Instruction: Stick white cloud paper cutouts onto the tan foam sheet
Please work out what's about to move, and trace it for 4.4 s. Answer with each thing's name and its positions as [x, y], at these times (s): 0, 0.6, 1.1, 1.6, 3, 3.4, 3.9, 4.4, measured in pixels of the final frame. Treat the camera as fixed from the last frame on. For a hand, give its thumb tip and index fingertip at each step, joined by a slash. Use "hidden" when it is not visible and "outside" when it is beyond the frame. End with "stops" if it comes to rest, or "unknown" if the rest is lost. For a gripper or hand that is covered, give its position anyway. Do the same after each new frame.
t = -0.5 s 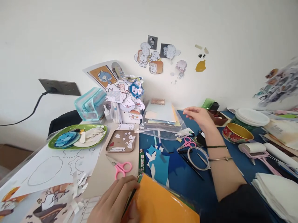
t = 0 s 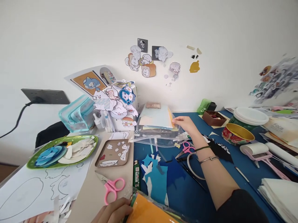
right hand: [173, 121]/[172, 123] [160, 121]/[161, 119] [106, 156]/[104, 159] [133, 160]/[142, 169] unknown

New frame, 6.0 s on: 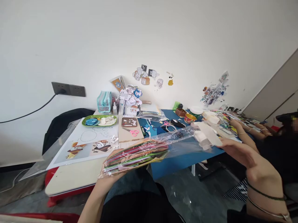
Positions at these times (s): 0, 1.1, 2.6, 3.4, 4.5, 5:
clear plastic bag of colored craft sheets: [139, 156] [141, 157] [145, 173] [148, 173] [145, 165] [139, 152]
left hand: [130, 165]/[127, 152] [133, 169]/[130, 151] [133, 180]/[133, 162] [135, 181]/[136, 164] [136, 177]/[136, 157] [135, 167]/[131, 148]
right hand: [233, 167]/[214, 144] [165, 148]/[160, 149] [173, 169]/[165, 164] [178, 169]/[172, 165] [169, 157]/[167, 159] [161, 145]/[157, 147]

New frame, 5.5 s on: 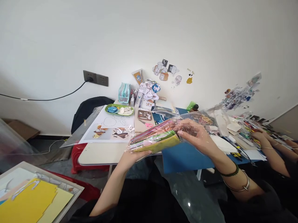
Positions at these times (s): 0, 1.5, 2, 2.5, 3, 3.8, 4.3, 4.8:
clear plastic bag of colored craft sheets: [157, 137] [167, 154] [168, 158] [168, 160] [168, 159] [171, 145] [171, 146] [166, 142]
left hand: [152, 151]/[147, 138] [158, 163]/[156, 145] [158, 167]/[157, 148] [158, 169]/[157, 149] [158, 166]/[157, 148] [163, 163]/[169, 144] [173, 158]/[179, 148] [170, 152]/[172, 144]
right hand: [179, 132]/[176, 131] [192, 154]/[191, 155] [197, 168]/[188, 164] [200, 172]/[189, 167] [189, 161]/[185, 165] [187, 144]/[182, 146] [185, 144]/[180, 146] [179, 137]/[174, 143]

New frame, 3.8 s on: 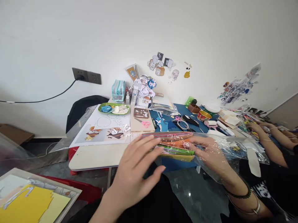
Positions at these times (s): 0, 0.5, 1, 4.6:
clear plastic bag of colored craft sheets: [168, 146] [168, 147] [162, 142] [146, 134]
left hand: [158, 166]/[165, 146] [169, 160]/[176, 148] [167, 153]/[168, 144] [136, 128]/[137, 128]
right hand: [185, 144]/[179, 145] [182, 143]/[177, 146] [175, 137]/[170, 143] [233, 97]/[224, 93]

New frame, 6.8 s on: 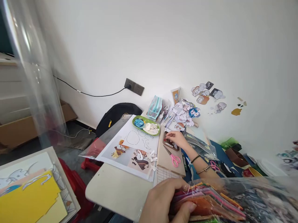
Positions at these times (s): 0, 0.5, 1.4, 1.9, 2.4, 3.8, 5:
clear plastic bag of colored craft sheets: [205, 203] [208, 205] outside outside outside outside outside
left hand: [190, 204]/[188, 190] [189, 191]/[189, 185] outside/[228, 203] outside outside outside outside
right hand: [166, 137]/[166, 137] [199, 142]/[196, 142] outside outside outside outside outside

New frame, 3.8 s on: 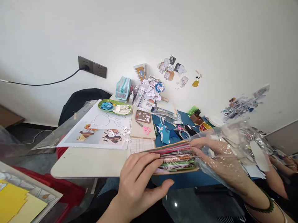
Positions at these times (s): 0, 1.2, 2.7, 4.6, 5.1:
clear plastic bag of colored craft sheets: [171, 159] [167, 160] [168, 160] [177, 172] [177, 174]
left hand: [168, 175]/[164, 162] [158, 169]/[169, 174] [165, 172]/[175, 172] [182, 190]/[190, 185] [179, 192]/[187, 184]
right hand: [196, 149]/[192, 147] [189, 164]/[184, 164] [192, 166]/[188, 165] [212, 173]/[210, 172] [212, 176]/[211, 176]

